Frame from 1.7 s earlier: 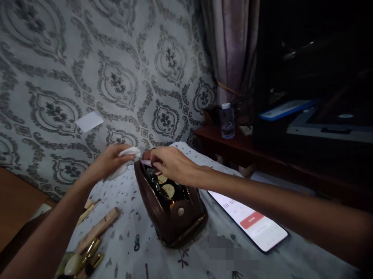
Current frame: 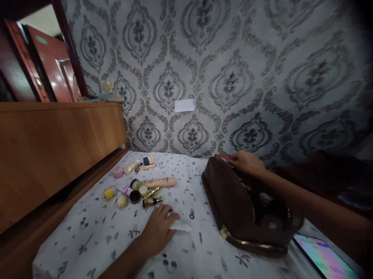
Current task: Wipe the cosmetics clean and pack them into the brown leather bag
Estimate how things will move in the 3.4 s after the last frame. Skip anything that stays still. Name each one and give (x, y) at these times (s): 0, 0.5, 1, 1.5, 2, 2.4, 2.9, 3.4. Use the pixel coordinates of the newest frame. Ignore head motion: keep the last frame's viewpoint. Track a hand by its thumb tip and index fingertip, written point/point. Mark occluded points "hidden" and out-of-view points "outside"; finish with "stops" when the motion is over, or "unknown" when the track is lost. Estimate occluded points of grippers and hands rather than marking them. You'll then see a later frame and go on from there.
white cleaning wipe: (181, 226) (180, 229) (166, 204) hidden hidden hidden (170, 220) (167, 222)
slim makeup brush with cream handle: (149, 167) (149, 167) (149, 167) (150, 166) (152, 168) (171, 186) (182, 216) (183, 221)
left hand: (171, 228)/(179, 219) (181, 237)/(180, 219) (158, 200)/(161, 202) (148, 168)/(146, 164) (150, 170)/(147, 167) (162, 188)/(162, 187) (175, 217)/(176, 215) (173, 219)/(174, 219)

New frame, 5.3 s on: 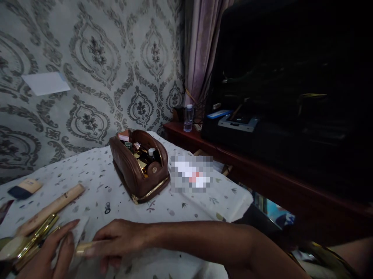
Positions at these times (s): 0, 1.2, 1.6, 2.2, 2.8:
white cleaning wipe: hidden hidden (62, 270) (74, 248) (84, 228)
slim makeup brush with cream handle: (86, 249) (90, 259) (82, 253) (83, 238) (92, 245)
right hand: (79, 264)/(95, 262) (81, 260)/(89, 278) (80, 270)/(97, 262) (80, 248)/(93, 255) (93, 253)/(94, 258)

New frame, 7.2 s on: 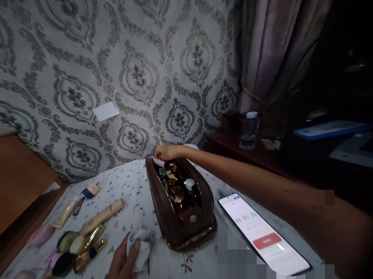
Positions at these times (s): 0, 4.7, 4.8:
pink and purple cream tube: (47, 262) outside outside
left hand: (134, 239)/(133, 232) outside outside
right hand: (165, 159)/(160, 164) outside outside

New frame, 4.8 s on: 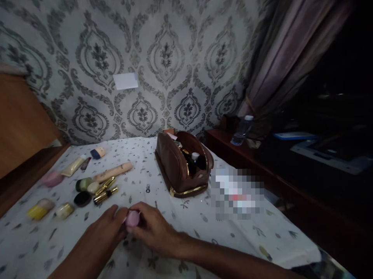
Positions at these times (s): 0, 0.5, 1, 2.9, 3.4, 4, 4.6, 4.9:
white cleaning wipe: hidden (126, 219) (115, 221) (128, 239) (121, 239) (121, 229) (122, 236) (115, 232)
pink and purple cream tube: (132, 219) (137, 213) (130, 219) (142, 221) (134, 224) (135, 220) (135, 221) (130, 224)
left hand: (124, 223)/(129, 218) (127, 212)/(127, 219) (117, 205)/(116, 209) (127, 226)/(134, 220) (126, 218)/(124, 227) (125, 206)/(123, 217) (126, 215)/(121, 225) (116, 217)/(114, 220)
right hand: (129, 230)/(128, 214) (136, 220)/(136, 210) (133, 225)/(138, 215) (144, 231)/(138, 215) (139, 224)/(138, 215) (137, 222)/(140, 213) (137, 226)/(141, 214) (137, 230)/(138, 217)

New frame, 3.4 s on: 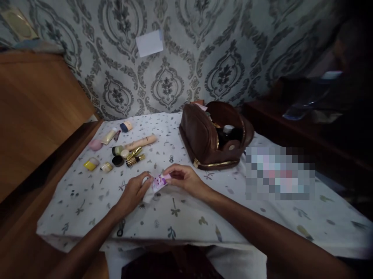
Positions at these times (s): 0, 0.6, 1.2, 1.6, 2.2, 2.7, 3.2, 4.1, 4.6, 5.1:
white cleaning wipe: (149, 192) (149, 185) (150, 190) (144, 187) (155, 184) (138, 179) (153, 164) (214, 168) (228, 169) (230, 170)
pink and purple cream tube: (160, 182) (161, 181) (161, 181) (157, 183) (161, 180) (155, 180) (164, 172) (236, 129) (255, 119) (246, 128)
left hand: (153, 178)/(152, 185) (152, 169)/(150, 177) (153, 176)/(148, 183) (144, 177)/(143, 179) (156, 187)/(153, 181) (142, 166)/(141, 174) (148, 152)/(153, 153) (221, 162)/(216, 147) (222, 171)/(236, 154) (218, 173)/(238, 152)
right hand: (164, 182)/(163, 177) (163, 181)/(165, 176) (163, 184)/(165, 177) (162, 187)/(163, 179) (163, 177)/(162, 174) (162, 180)/(160, 177) (163, 185)/(159, 176) (246, 141)/(243, 131) (266, 114)/(266, 106) (247, 125)/(250, 128)

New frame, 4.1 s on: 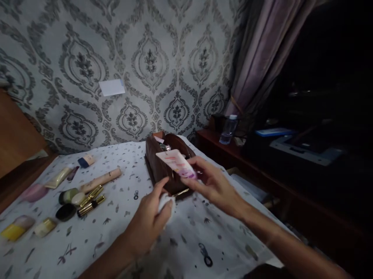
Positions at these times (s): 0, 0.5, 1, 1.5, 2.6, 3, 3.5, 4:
white cleaning wipe: (166, 205) (182, 200) (183, 201) (181, 202) (123, 220) (103, 226) hidden hidden
pink and purple cream tube: (177, 164) (190, 154) (186, 162) (181, 173) (181, 170) stops
gold and black cosmetic tube: (91, 205) (91, 205) (91, 205) (91, 205) (91, 205) (91, 205) (93, 203) (106, 197)
left hand: (170, 198)/(167, 180) (178, 203)/(186, 184) (175, 206)/(186, 182) (176, 206)/(185, 180) (109, 230)/(121, 218) (92, 235)/(104, 220) (87, 213)/(95, 203) (111, 198)/(114, 193)
right hand: (181, 178)/(180, 167) (192, 152)/(193, 145) (184, 161)/(187, 163) (181, 172)/(180, 175) (151, 211)/(148, 218) (103, 219)/(102, 222) (104, 218)/(103, 218) (167, 194)/(157, 191)

